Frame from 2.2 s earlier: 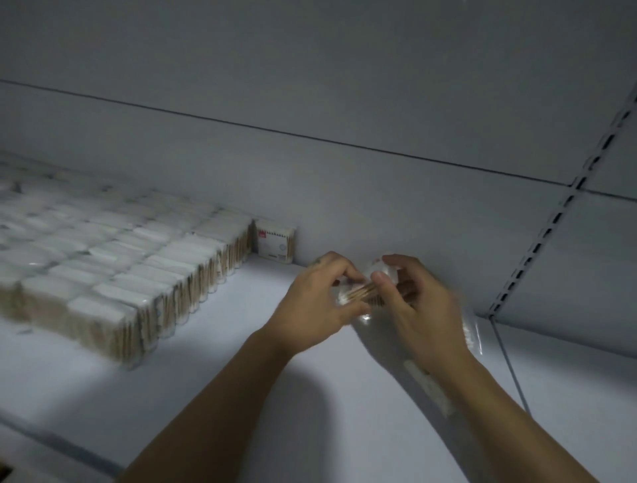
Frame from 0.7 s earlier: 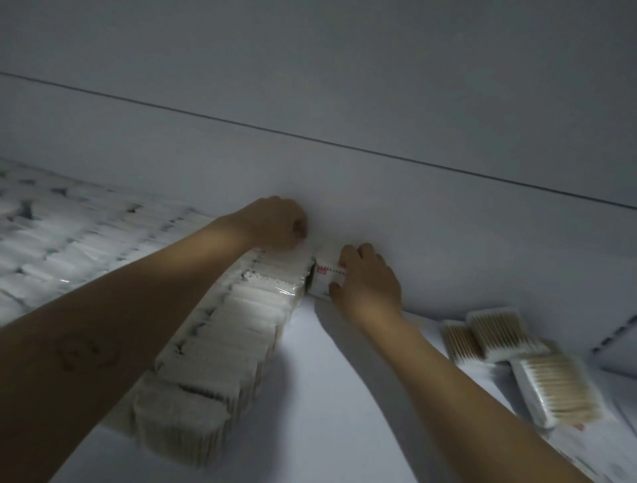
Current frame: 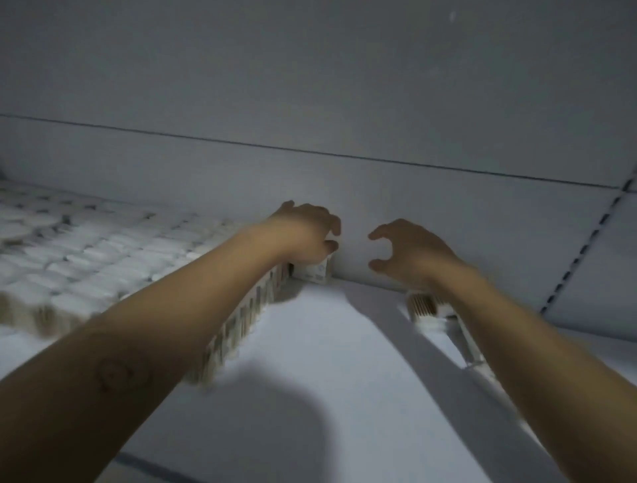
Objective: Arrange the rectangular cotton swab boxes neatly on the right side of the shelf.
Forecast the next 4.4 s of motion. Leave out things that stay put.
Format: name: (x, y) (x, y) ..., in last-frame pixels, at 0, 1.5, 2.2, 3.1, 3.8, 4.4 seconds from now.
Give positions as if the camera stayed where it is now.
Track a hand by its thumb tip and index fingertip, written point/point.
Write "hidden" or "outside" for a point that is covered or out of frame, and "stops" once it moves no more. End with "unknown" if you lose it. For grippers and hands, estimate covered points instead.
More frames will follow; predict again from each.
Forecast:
rectangular cotton swab pack: hidden (501, 327) (480, 309) (308, 265) stops
rectangular cotton swab pack: (451, 289) (451, 289) (451, 289) (451, 289) (443, 295) (437, 300)
left hand: (340, 237)/(342, 226) (494, 354)/(486, 306) (458, 294)/(467, 308) (306, 321)/(301, 322) (365, 312)/(358, 294) (414, 323)/(404, 291)
right hand: (367, 259)/(367, 230) (510, 331)/(509, 299) (507, 314)/(513, 280) (312, 254)/(314, 242) (387, 260)/(388, 232) (463, 323)/(453, 301)

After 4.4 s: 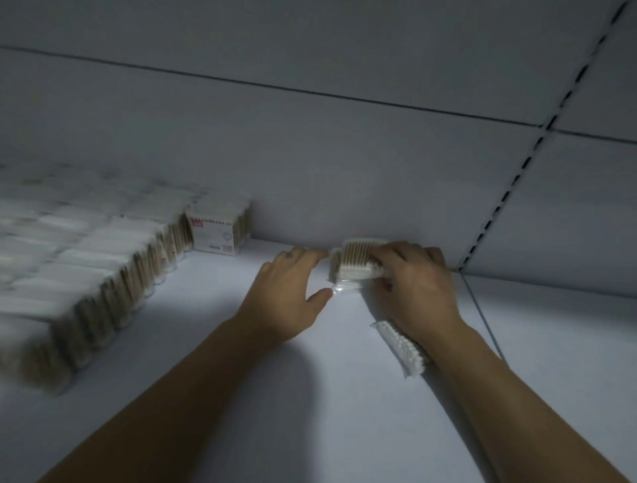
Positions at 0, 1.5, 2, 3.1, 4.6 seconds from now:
rectangular cotton swab pack: (362, 259) (348, 246) (303, 256) (207, 234) (208, 242)
left hand: (333, 286)/(326, 251) (322, 269)/(305, 230) (285, 237)/(288, 231) (207, 279)/(211, 253) (401, 291)/(387, 249)
right hand: (384, 282)/(376, 259) (356, 262)/(373, 251) (314, 238)/(329, 199) (208, 230)/(206, 217) (424, 288)/(401, 255)

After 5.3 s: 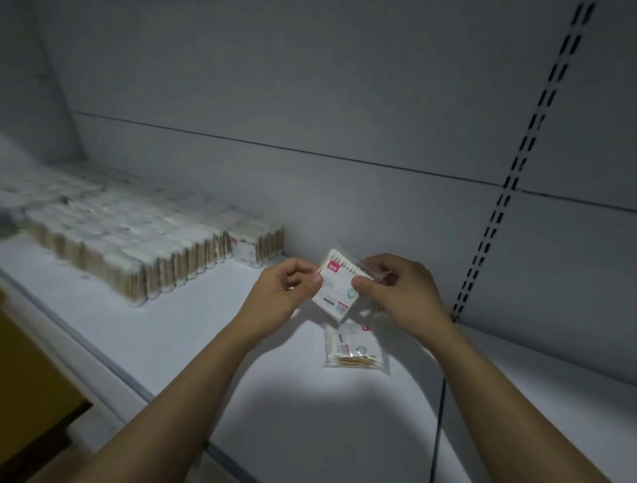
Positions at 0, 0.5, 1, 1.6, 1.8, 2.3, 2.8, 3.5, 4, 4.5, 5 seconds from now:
rectangular cotton swab pack: (339, 284) (258, 276) (232, 250) (236, 251) (236, 251) (236, 251) (236, 251) (236, 251) (236, 251) hidden hidden
rectangular cotton swab pack: (354, 346) (354, 346) (354, 346) (354, 346) (354, 346) (352, 339) (350, 325) (316, 311) (239, 275) (230, 255) (225, 253)
left hand: (321, 277)/(320, 278) (228, 288)/(228, 284) (223, 288)/(225, 258) (240, 288)/(248, 269) (304, 326)/(313, 301) (343, 346)/(349, 318) (346, 343)/(339, 309) (306, 324)/(292, 315) (211, 298)/(210, 278) (221, 287)/(223, 251) (221, 287)/(230, 261)
right hand: (354, 281)/(357, 271) (269, 271)/(275, 263) (238, 240)/(245, 238) (261, 260)/(269, 235) (317, 305)/(320, 283) (349, 343)/(355, 321) (346, 330)/(362, 296) (328, 307)/(333, 296) (241, 266)/(245, 257) (231, 254)/(234, 247) (230, 261)/(233, 227)

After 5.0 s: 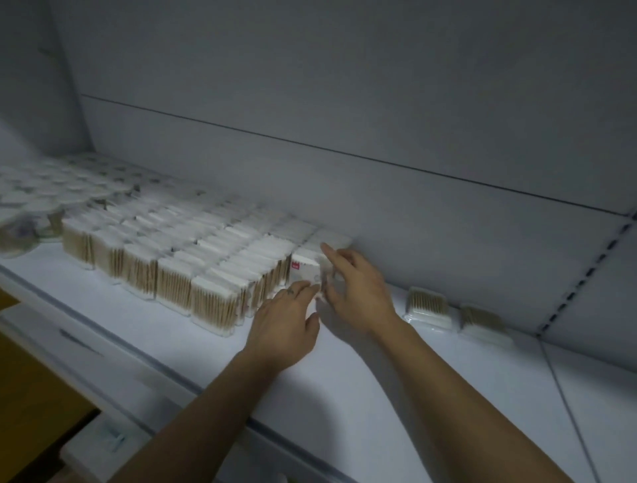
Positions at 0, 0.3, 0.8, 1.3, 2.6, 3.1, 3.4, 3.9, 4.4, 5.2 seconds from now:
rectangular cotton swab pack: (428, 308) (429, 311) (431, 316) (437, 305) (395, 327) (305, 292) (297, 283) stops
rectangular cotton swab pack: (484, 325) (484, 325) (484, 325) (484, 325) (484, 325) (484, 325) (484, 325) (484, 325) (484, 325) (461, 327)
left hand: (316, 311)/(318, 281) (369, 308)/(370, 279) (436, 327)/(431, 301) (438, 298)/(430, 305) (346, 344)/(346, 322) (298, 329)/(299, 310) (297, 328)/(290, 286) (299, 325)/(292, 281) (333, 321)/(331, 294) (440, 335)/(429, 299)
right hand: (326, 283)/(324, 245) (418, 301)/(410, 270) (454, 340)/(448, 307) (474, 306)/(464, 289) (408, 327)/(415, 313) (313, 296)/(317, 277) (308, 281)/(311, 269) (303, 287)/(314, 258) (375, 301)/(382, 278) (481, 327)/(473, 322)

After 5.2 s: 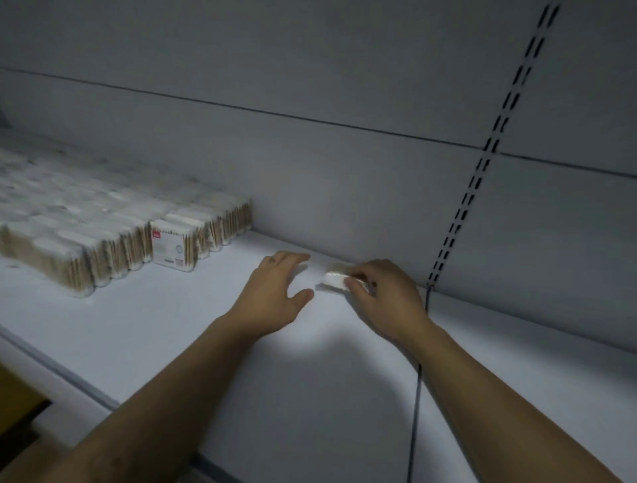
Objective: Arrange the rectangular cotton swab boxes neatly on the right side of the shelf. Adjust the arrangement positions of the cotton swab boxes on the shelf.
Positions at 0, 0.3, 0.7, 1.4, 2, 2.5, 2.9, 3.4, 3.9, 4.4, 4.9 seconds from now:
rectangular cotton swab pack: (338, 279) (325, 273) (326, 271) (208, 239) (174, 248) (187, 249) (170, 246) (176, 243) stops
left hand: (313, 288)/(308, 253) (315, 284)/(309, 275) (314, 282)/(304, 284) (177, 266)/(169, 248) (135, 234)/(147, 206) (149, 229)/(166, 213) (84, 224)/(108, 199) (52, 254)/(89, 215) outside outside outside
right hand: (350, 277)/(348, 273) (344, 254)/(338, 261) (338, 269)/(342, 251) (199, 256)/(199, 204) (162, 253)/(169, 225) (160, 260)/(182, 226) (134, 254)/(167, 198) (104, 269)/(126, 214) outside outside outside

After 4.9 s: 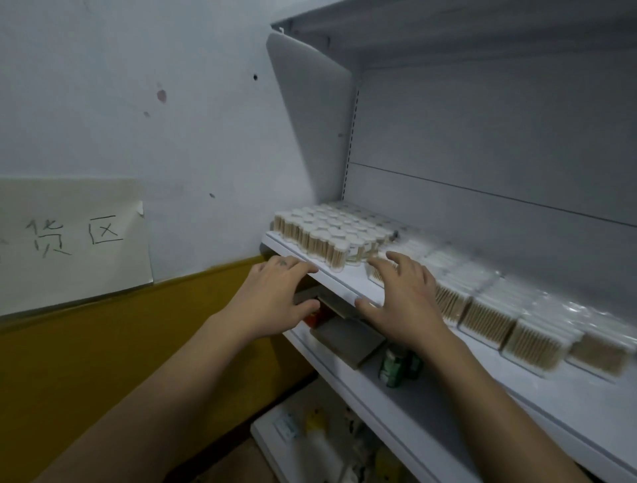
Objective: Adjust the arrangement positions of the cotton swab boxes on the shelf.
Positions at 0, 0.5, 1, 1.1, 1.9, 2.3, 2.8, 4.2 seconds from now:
left hand: (324, 296)/(321, 257) (316, 273)/(315, 246) (292, 225)/(289, 212) (288, 220)/(286, 208) (277, 214)/(283, 213) (281, 213)/(279, 214) (279, 214)/(279, 214) (287, 214)/(290, 210)
right hand: (356, 294)/(367, 252) (336, 267)/(346, 239) (308, 226)/(312, 212) (305, 223)/(309, 211) (281, 210)/(286, 211) (280, 211)/(285, 211) (281, 206)/(277, 208) (300, 212)/(301, 209)

